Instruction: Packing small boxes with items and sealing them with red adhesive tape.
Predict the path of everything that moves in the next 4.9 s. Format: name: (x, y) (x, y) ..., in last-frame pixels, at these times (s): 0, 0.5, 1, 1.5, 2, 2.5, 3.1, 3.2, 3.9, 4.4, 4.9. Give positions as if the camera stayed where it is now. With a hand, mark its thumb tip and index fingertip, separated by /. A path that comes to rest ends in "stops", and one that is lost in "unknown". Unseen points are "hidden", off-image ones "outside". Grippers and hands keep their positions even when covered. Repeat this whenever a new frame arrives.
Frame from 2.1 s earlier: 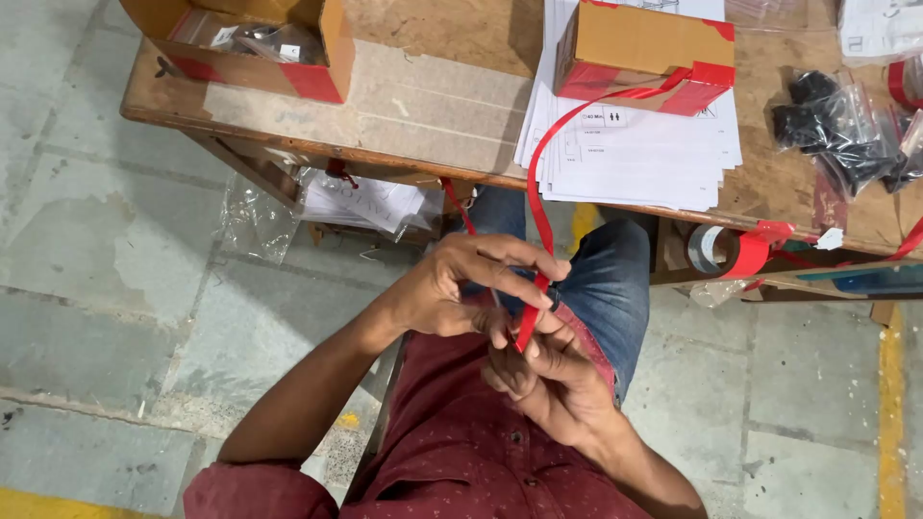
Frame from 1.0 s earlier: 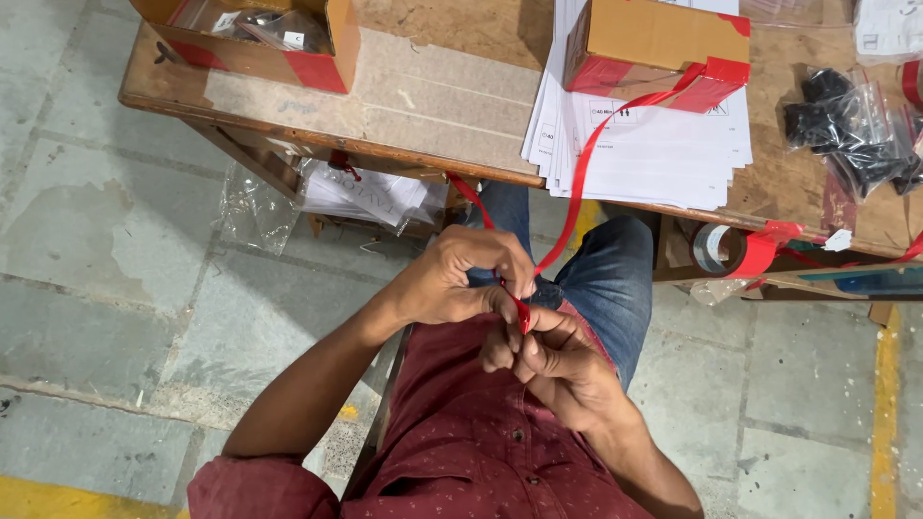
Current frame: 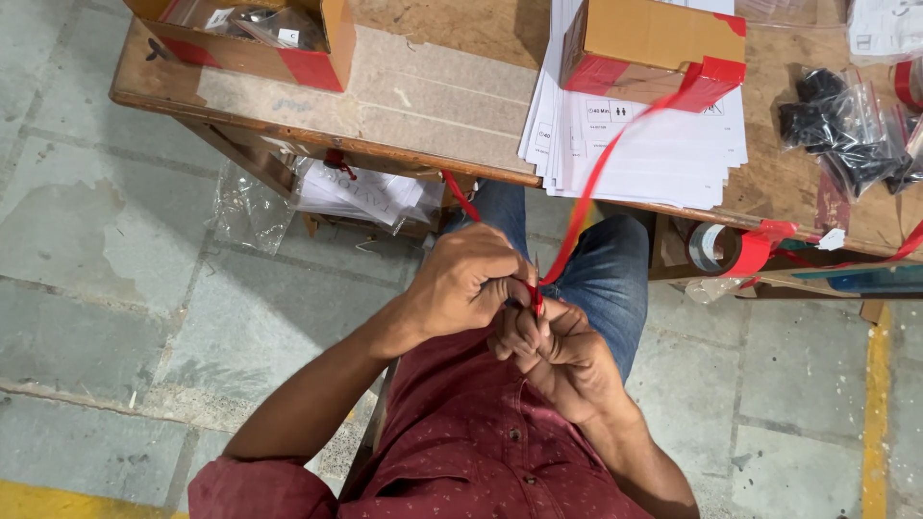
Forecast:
small cardboard box with red tape: (653, 53) (653, 53) (653, 53) (653, 53) (653, 53) (653, 53) (653, 53) (653, 53) (653, 53) (649, 75) (645, 69)
red ribbon: (588, 187) (569, 185) (573, 186) (572, 190) (607, 179) (607, 179) (704, 205) (734, 209) (806, 169) (799, 101) (716, 155)
red ribbon supply length: (463, 200) (461, 202) (459, 203) (424, 215) (390, 194) (390, 194) (390, 194) (390, 194) hidden hidden hidden
metal cutter blade: (539, 300) (539, 304) (534, 287) (634, 319) (721, 246) (783, 194) (754, 182) stops
left hand: (512, 276)/(521, 280) (520, 274)/(518, 275) (505, 286)/(511, 294) (478, 271)/(495, 252) (332, 367)/(359, 315) (574, 264)/(539, 198) (713, 366)/(686, 350) (794, 368)/(776, 340) (723, 172)/(722, 126) (679, 160)/(693, 125) (684, 155)/(689, 125)
right hand: (540, 332)/(536, 344) (537, 339)/(537, 353) (551, 322)/(532, 337) (606, 365)/(615, 372) (674, 348)/(655, 349) (773, 225)/(787, 211) (697, 172)/(743, 110) (698, 143)/(735, 86) (752, 103)/(749, 98) (823, 102)/(857, 64) (767, 272)/(783, 266)

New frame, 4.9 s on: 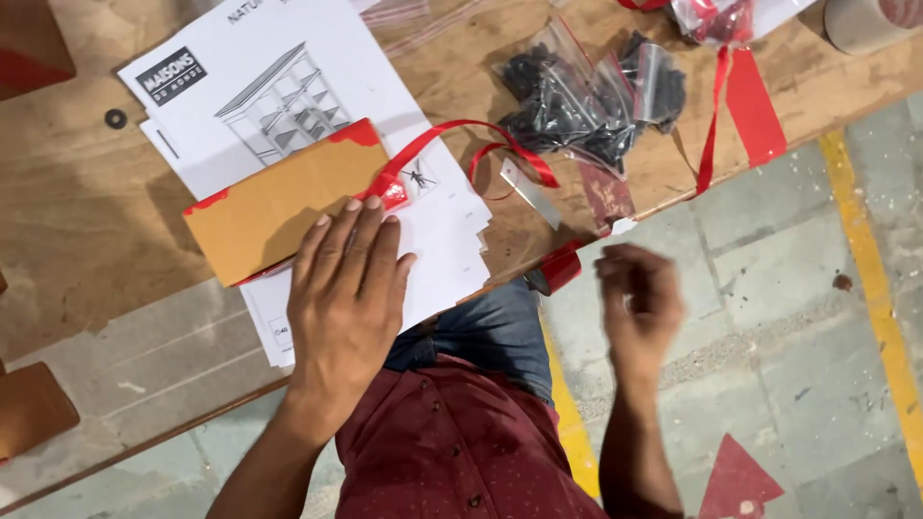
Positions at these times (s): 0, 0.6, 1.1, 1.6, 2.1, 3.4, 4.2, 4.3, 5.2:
small cardboard box with red tape: (288, 202) (284, 215) (282, 225) (282, 225) (282, 225) (316, 213) (304, 252) (306, 256) (310, 210)
red adhesive tape roll: (554, 271) (549, 295) (560, 354) (413, 372) (399, 301) (397, 290) (399, 296) (401, 296) (327, 220)
left hand: (413, 260)/(393, 223) (412, 269)/(391, 229) (476, 361)/(447, 287) (403, 345)/(414, 322) (341, 150)/(348, 163) (311, 135)/(305, 107) (331, 283)/(311, 180) (334, 282)/(312, 179) (326, 249)/(300, 200)
right hand: (609, 267)/(622, 255) (564, 266)/(558, 258) (578, 329)/(578, 324) (436, 340)/(456, 287) (399, 286)/(387, 275) (378, 263)/(364, 259) (386, 272)/(375, 258) (384, 270)/(372, 260) (266, 165)/(267, 177)

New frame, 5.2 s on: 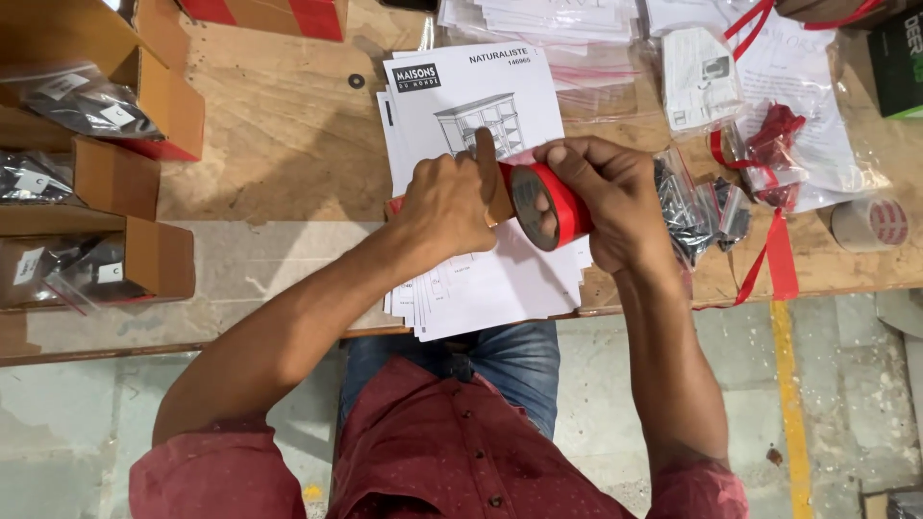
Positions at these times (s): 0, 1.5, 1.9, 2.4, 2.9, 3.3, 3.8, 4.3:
small cardboard box with red tape: (487, 199) (500, 193) (511, 205) (517, 211) (484, 218) (476, 217) stops
metal cutter blade: (669, 255) (669, 255) (659, 269) (695, 305) (653, 238) (586, 235) (576, 227) hidden
red adhesive tape roll: (549, 205) (535, 267) (535, 267) (542, 270) stops
left hand: (479, 235)/(471, 190) (483, 218)/(557, 205) (490, 222)/(565, 218) (549, 299)/(491, 212) (557, 292)/(468, 197) (558, 296)/(474, 201) (562, 299)/(475, 201) (562, 307)/(476, 207)
right hand: (560, 148)/(537, 157) (610, 271)/(619, 247) (625, 327)/(638, 288) (671, 320)/(674, 305) (651, 237)/(654, 243) (606, 226)/(601, 219) (608, 235)/(595, 223) (664, 240)/(670, 239)

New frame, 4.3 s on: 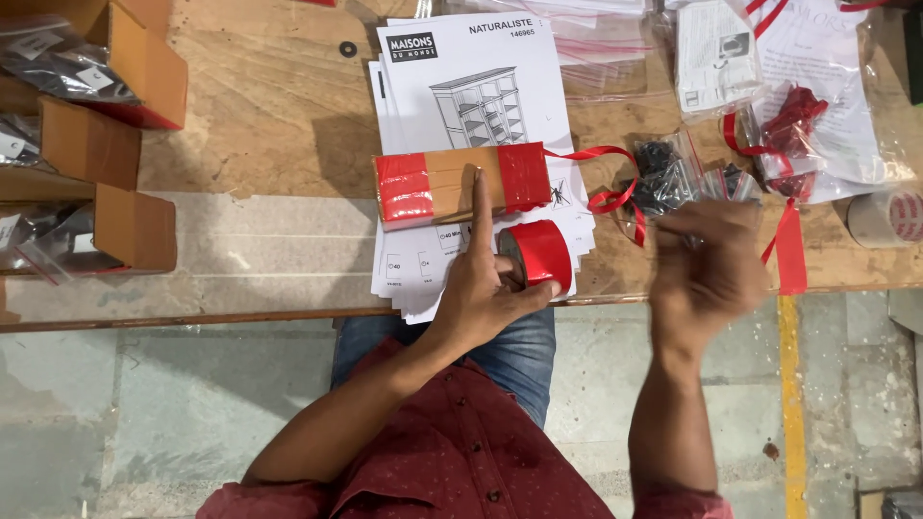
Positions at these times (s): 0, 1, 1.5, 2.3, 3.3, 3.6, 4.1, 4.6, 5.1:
small cardboard box with red tape: (461, 185) (465, 178) (458, 180) (461, 182) (459, 173) (474, 153) (495, 164) (489, 172) (489, 172)
red adhesive tape roll: (535, 258) (544, 271) (544, 274) (544, 272) (605, 321) (610, 324) (611, 339) (527, 355) (497, 298)
left hand: (552, 289)/(468, 180) (561, 312)/(494, 209) (557, 311)/(494, 209) (561, 318)/(499, 212) (500, 209)/(514, 113) (440, 218)/(422, 155) (459, 226)/(438, 131) (533, 351)/(522, 298) (466, 253)/(464, 270)
right hand: (663, 223)/(670, 221) (578, 232)/(559, 205) (551, 246)/(533, 229) (548, 261)/(546, 245) (654, 330)/(652, 319) (659, 337)/(656, 322) (661, 349)/(657, 333) (534, 338)/(526, 315) (491, 343)/(556, 247)

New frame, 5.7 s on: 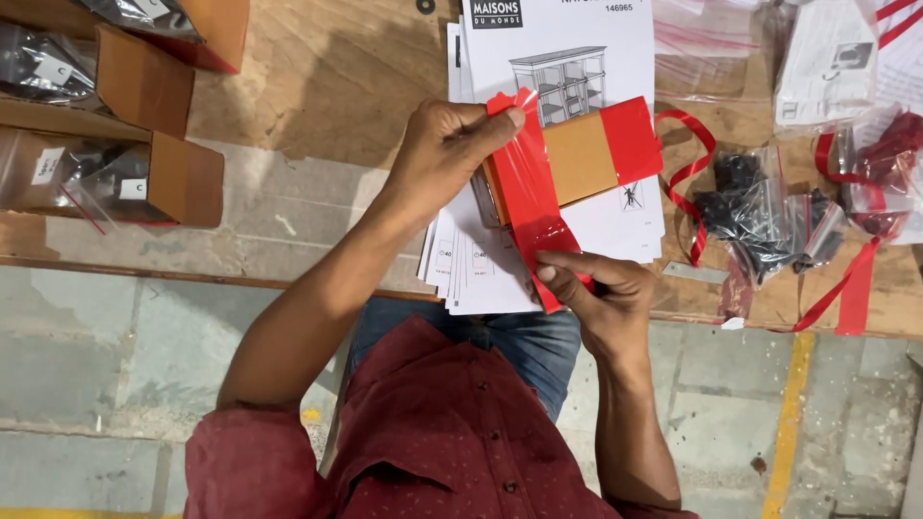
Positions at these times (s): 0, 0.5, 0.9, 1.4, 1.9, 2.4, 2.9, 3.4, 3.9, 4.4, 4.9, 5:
small cardboard box with red tape: (573, 160) (573, 160) (564, 158) (561, 166) (560, 168) (562, 174) (568, 170) (567, 138) (591, 118) (584, 129) stops
red adhesive tape roll: (555, 274) (551, 271) (549, 269) (549, 272) (544, 274) (539, 283) (551, 276) (556, 227) (572, 212) (568, 240) (555, 245) (553, 243)
left hand: (515, 118)/(512, 156) (504, 127)/(483, 172) (499, 125)/(482, 93) (493, 246)/(494, 106) (492, 238)/(490, 105) (501, 236)/(511, 146) (500, 225)/(505, 144) (510, 242)/(483, 107) (531, 202)/(497, 129) (531, 203)/(495, 130) (510, 217)/(510, 81) (515, 201)/(546, 113)
right hand: (545, 275)/(549, 257) (543, 275)/(547, 257) (538, 271)/(540, 254) (539, 272)/(538, 257) (542, 269)/(529, 260) (554, 269)/(535, 261) (560, 238)/(538, 233) (554, 166)/(536, 180) (570, 150)/(551, 155) (566, 193)/(545, 193) (555, 195)/(541, 198) (553, 193)/(537, 195)

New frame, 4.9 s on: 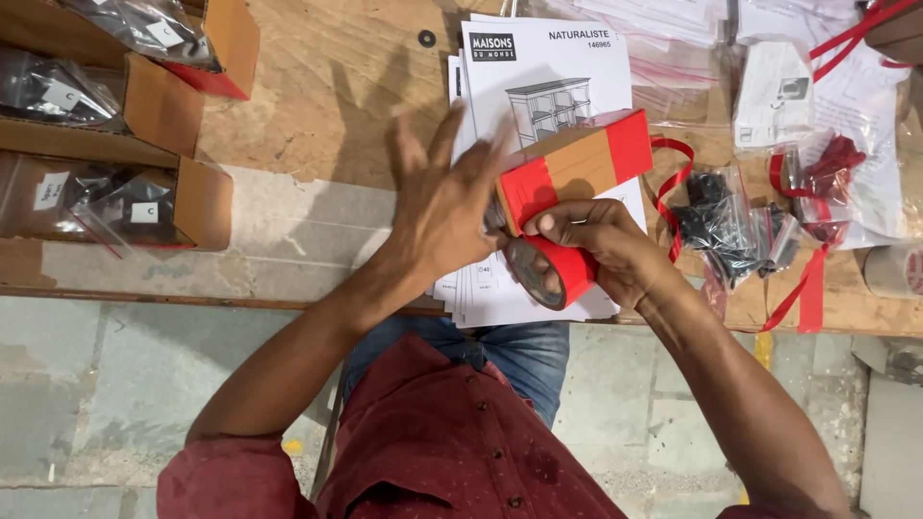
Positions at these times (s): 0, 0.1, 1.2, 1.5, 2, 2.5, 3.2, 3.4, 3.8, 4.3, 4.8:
small cardboard box with red tape: (573, 170) (572, 166) (578, 149) (579, 141) (580, 157) (568, 159) (569, 161) (569, 160) (573, 162) (574, 161) (574, 154)
metal cutter blade: hidden hidden (657, 287) (641, 313) (646, 265) (559, 214) (549, 205) (555, 202) (658, 248) (660, 285) (668, 253)
red adhesive tape roll: (549, 270) (548, 268) (536, 242) (547, 236) (552, 247) (541, 251) (543, 254) (547, 260) (549, 257) (543, 254) (543, 250)
left hand: (503, 242)/(505, 117) (508, 227)/(540, 148) (480, 225)/(552, 202) (524, 249)/(559, 198) (526, 258)/(537, 182) (517, 260)/(527, 170) (526, 264)/(524, 169) (526, 265)/(522, 168) (522, 262)/(550, 193) (509, 257)/(532, 202) (513, 255)/(528, 204)
right hand: (549, 223)/(535, 225) (548, 221)/(532, 223) (647, 328)/(695, 284) (679, 321)/(684, 308) (678, 290)/(698, 284) (593, 223)/(582, 208) (601, 206)/(575, 198) (611, 211)/(588, 198) (684, 257)/(680, 241) (697, 295)/(699, 288) (669, 292)/(691, 263)

